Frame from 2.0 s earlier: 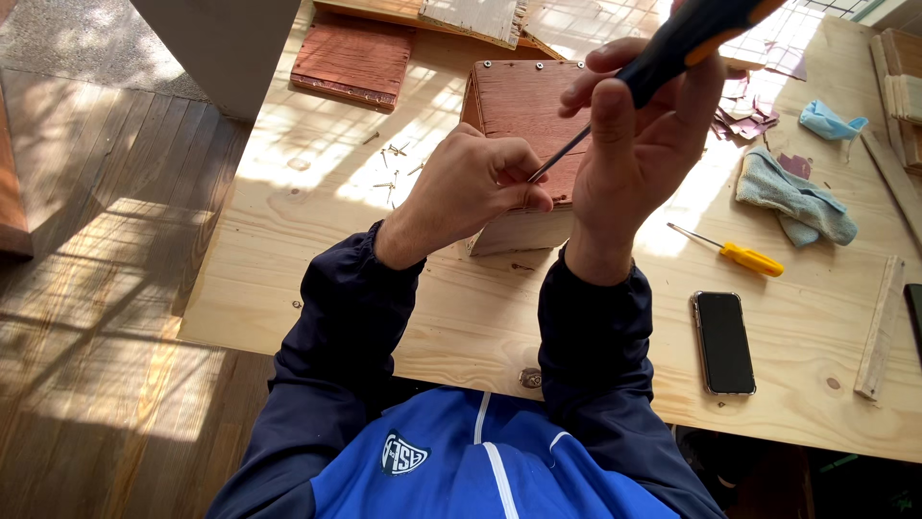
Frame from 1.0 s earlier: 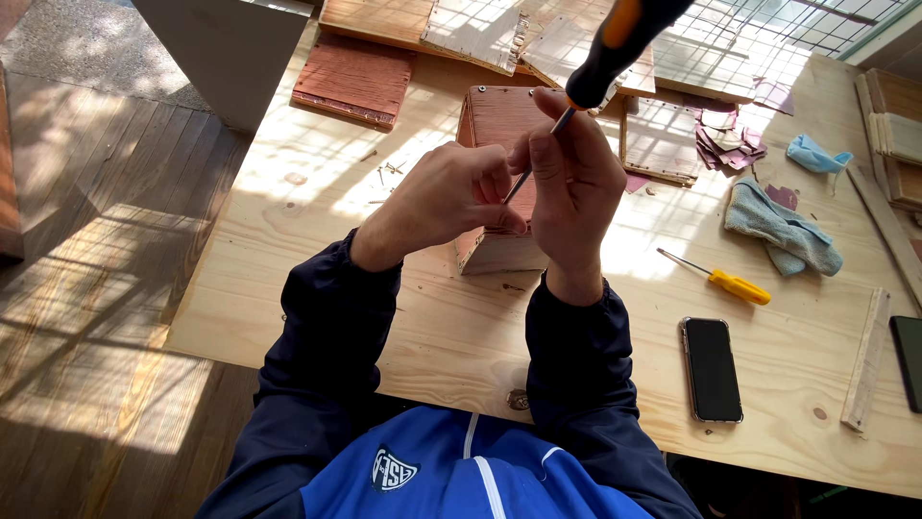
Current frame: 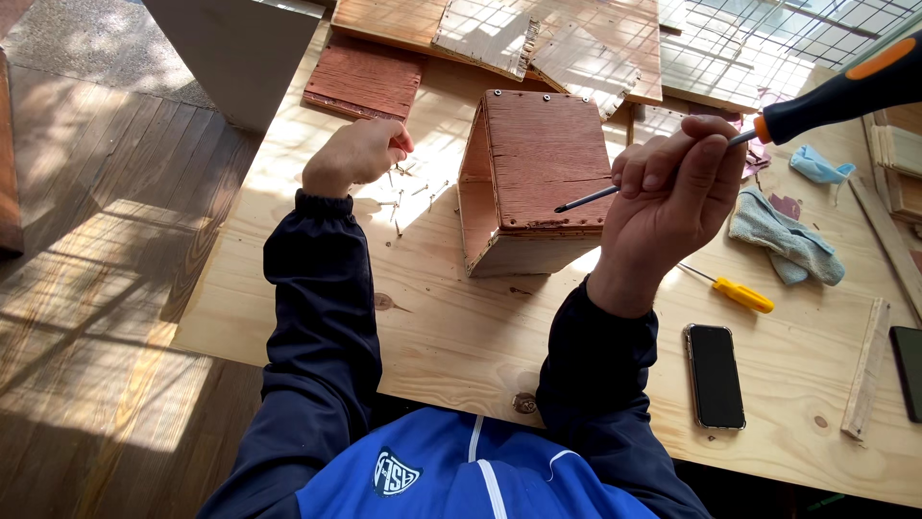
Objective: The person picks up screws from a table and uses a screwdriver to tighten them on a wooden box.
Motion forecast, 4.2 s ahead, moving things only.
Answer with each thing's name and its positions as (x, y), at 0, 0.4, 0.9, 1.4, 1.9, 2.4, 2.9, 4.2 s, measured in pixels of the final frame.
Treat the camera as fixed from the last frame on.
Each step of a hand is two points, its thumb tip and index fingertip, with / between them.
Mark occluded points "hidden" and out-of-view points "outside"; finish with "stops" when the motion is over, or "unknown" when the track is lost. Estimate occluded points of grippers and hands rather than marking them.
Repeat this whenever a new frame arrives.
black and orange screwdriver: (785, 123) (784, 126) (831, 145) (873, 151) (865, 143) (798, 104) (789, 103) (713, 115)
wooden box frame: (530, 190) (532, 188) (551, 184) (563, 162) (576, 162) (570, 184) (565, 200) (557, 201)
reddish wooden panel: (547, 159) (550, 159) (565, 155) (572, 124) (585, 123) (577, 149) (577, 171) (574, 169)
small metal screw: (588, 99) (588, 99) (542, 90) (503, 82) (511, 90) (521, 183) (555, 230) hidden
small metal screw: (546, 98) (546, 98) (547, 92) (516, 119) (536, 127) (570, 201) (604, 229) (604, 229)
small metal screw: (497, 94) (497, 94) (500, 97) (524, 164) (559, 173) (631, 226) hidden hidden
left hand: (404, 157)/(409, 152) (490, 166)/(478, 135) (500, 146)/(468, 144) (513, 206)/(482, 204) (521, 174)/(496, 107) (544, 231)/(504, 209) (497, 206)/(506, 193) (587, 229)/(587, 226)
right hand: (720, 149)/(694, 126) (719, 149)/(691, 131) (768, 163)/(733, 150) (811, 165)/(777, 154) (804, 163)/(765, 150) (741, 143)/(703, 126) (763, 146)/(700, 121) (680, 138)/(652, 120)

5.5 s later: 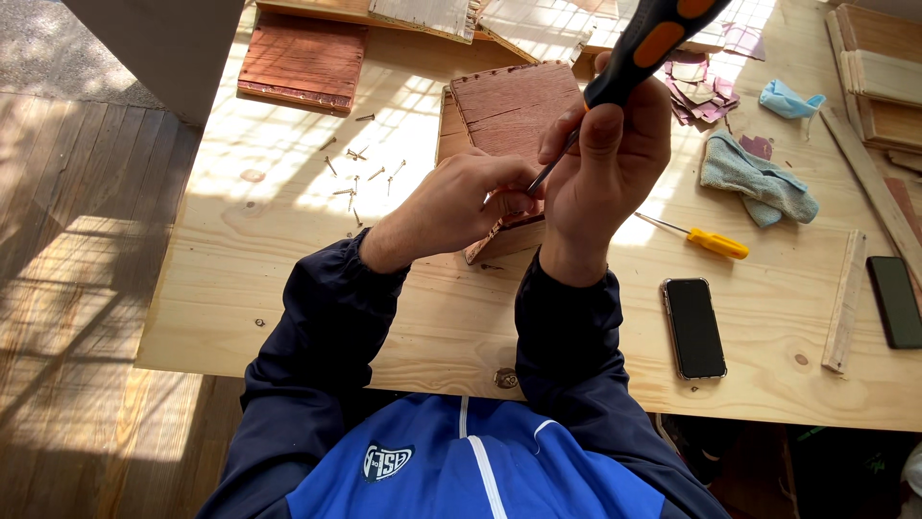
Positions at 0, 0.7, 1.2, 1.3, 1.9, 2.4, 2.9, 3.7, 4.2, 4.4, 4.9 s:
black and orange screwdriver: (622, 75) (638, 81) (622, 77) (626, 77) (620, 80) (601, 74) (615, 78) (632, 80) (636, 86) (636, 90) (642, 82)
left hand: (534, 205)/(526, 197) (538, 209)/(513, 199) (539, 215)/(512, 195) (538, 217)/(514, 197) (535, 219)/(522, 213) (530, 208)/(517, 206) (539, 220)/(517, 209) (533, 213)/(523, 215) (539, 226)/(505, 201) (540, 230)/(507, 201) (529, 203)/(531, 220)
right hand: (605, 110)/(600, 74) (655, 110)/(576, 109) (648, 102)/(568, 99) (650, 99)/(566, 100) (645, 110)/(556, 116) (621, 100)/(576, 81) (639, 109)/(574, 79) (659, 128)/(613, 51) (652, 141)/(620, 69) (662, 117)/(589, 92) (650, 112)/(605, 78)

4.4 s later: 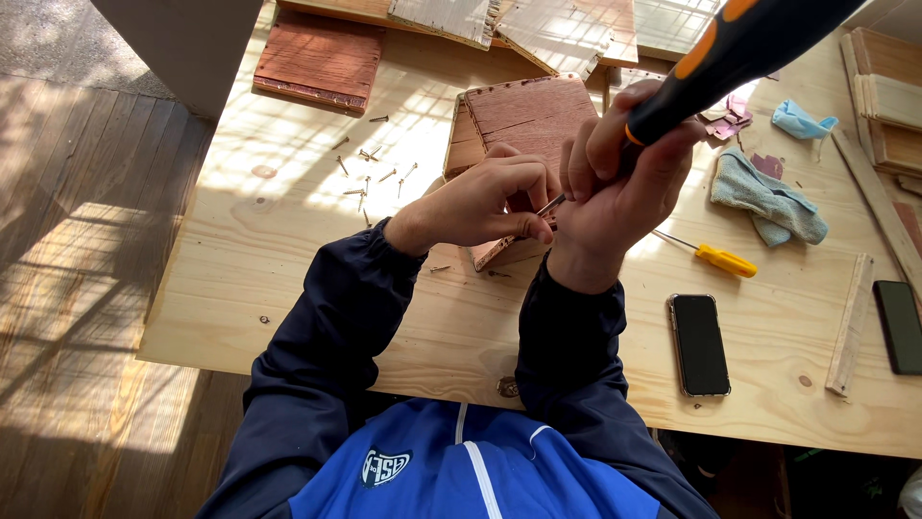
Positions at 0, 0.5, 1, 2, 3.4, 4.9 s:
black and orange screwdriver: (666, 107) (673, 99) (673, 107) (680, 112) (677, 101) (728, 165)
small metal screw: (539, 213) (543, 210) (541, 211) (537, 211) (534, 213) (507, 199)
left hand: (554, 241)/(522, 209) (544, 213)/(545, 230) (551, 226)/(522, 215) (550, 224)/(530, 223) (571, 239)/(527, 211) (545, 221)/(530, 210)
right hand: (692, 136)/(616, 107) (680, 130)/(634, 93) (697, 138)/(623, 100) (665, 122)/(605, 135) (639, 134)/(621, 69) (669, 133)/(624, 73)

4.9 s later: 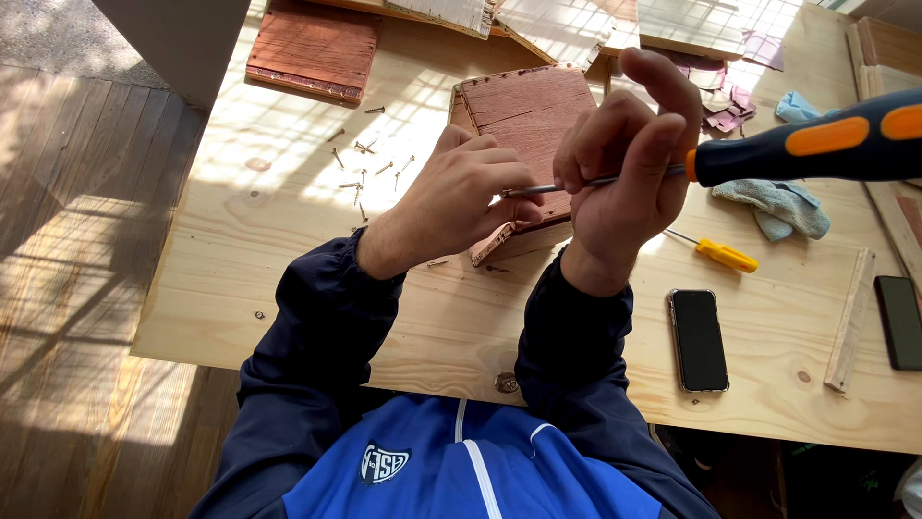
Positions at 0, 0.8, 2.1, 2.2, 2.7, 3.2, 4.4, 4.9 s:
black and orange screwdriver: (735, 159) (763, 98) (697, 72) (687, 75) (677, 62) (730, 79) (803, 84) (792, 76)
wooden box frame: (519, 167) (520, 172) (532, 169) (534, 167) (534, 167) (530, 166) (539, 174) (539, 174)
reddish wooden panel: (533, 137) (538, 144) (549, 128) (549, 128) (548, 126) (541, 127) (549, 144) (549, 144)
small metal screw: hidden (572, 200) (593, 189) (593, 191) (598, 189) (583, 198) hidden hidden
left hand: (545, 215)/(529, 204) (383, 107)/(385, 116) (596, 202)/(574, 191) (598, 205)/(570, 192) (600, 193)/(575, 177) (588, 212)/(568, 203) (385, 77)/(378, 94) (391, 95)/(380, 111)
right hand: (674, 125)/(627, 62) (763, 108)/(646, 95) (706, 92)/(708, 56) (728, 88)/(703, 84) (638, 90)/(681, 40) (698, 88)/(690, 38) (811, 89)/(791, 42) (789, 78)/(778, 56)

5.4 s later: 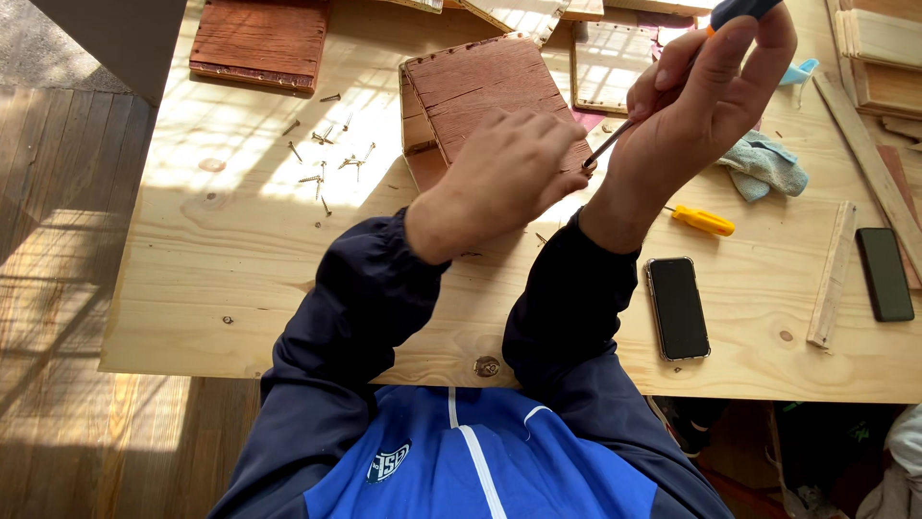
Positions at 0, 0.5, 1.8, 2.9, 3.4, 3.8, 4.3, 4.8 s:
black and orange screwdriver: (720, 26) (674, 49) (678, 41) (696, 56) (694, 45) (656, 25) (709, 47) (756, 84)
wooden box frame: (487, 153) (467, 157) stops
reddish wooden panel: (493, 108) (468, 119) (460, 124) (457, 123) (454, 124) (450, 126) (451, 124) (447, 132)
small metal screw: (586, 166) (586, 166) hidden hidden hidden (546, 183) stops
left hand: (585, 184)/(586, 125) (506, 197)/(527, 177) (572, 176)/(574, 173) (568, 179)/(573, 177) (565, 188)/(571, 169) (573, 190)/(561, 163) (557, 188)/(569, 167) (563, 196)/(553, 181)
right hand: (742, 28)/(737, 3) (715, 56)/(638, 38) (701, 62)/outside (665, 72)/(765, 20) (670, 56)/outside (651, 58)/outside (660, 54)/outside (708, 79)/outside

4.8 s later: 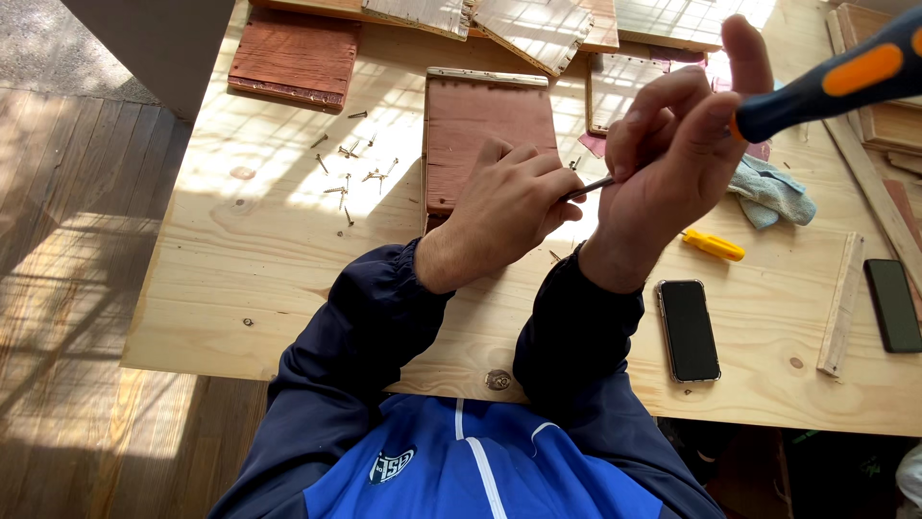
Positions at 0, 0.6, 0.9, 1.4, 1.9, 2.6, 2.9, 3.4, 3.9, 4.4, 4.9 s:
black and orange screwdriver: (771, 112) (806, 184) (803, 171) (537, 104) (527, 90) (647, 71) (688, 65) (669, 65) (669, 70) (687, 89) (688, 109)
wooden box frame: (490, 167) (477, 182) stops
reddish wooden panel: (487, 144) (497, 187) (497, 187) (501, 174) (489, 171) (488, 155) (428, 102) (273, 70) (288, 69) (275, 111) (275, 111)
small metal screw: (565, 198) (572, 152) hidden hidden hidden hidden hidden hidden hidden hidden hidden
left hand: (580, 213)/(571, 199) (577, 188)/(574, 159) (544, 155)/(540, 138) (519, 105)/(517, 97) (377, 114)/(372, 113) (494, 196)/(506, 137) (375, 55)/(382, 40) (217, 69)/(241, 87) (284, 92)/(253, 89) (400, 143)/(413, 100) (411, 256)/(408, 246)
right hand: (727, 107)/(736, 29) (807, 147)/(740, 89) (783, 101)/(719, 93) (528, 129)/(513, 140) (532, 119)/(521, 128) (616, 60)/(587, 85) (631, 56)/(602, 44) (605, 62)/(573, 64) (606, 67)/(576, 70) (615, 77)/(575, 73) (628, 83)/(593, 86)

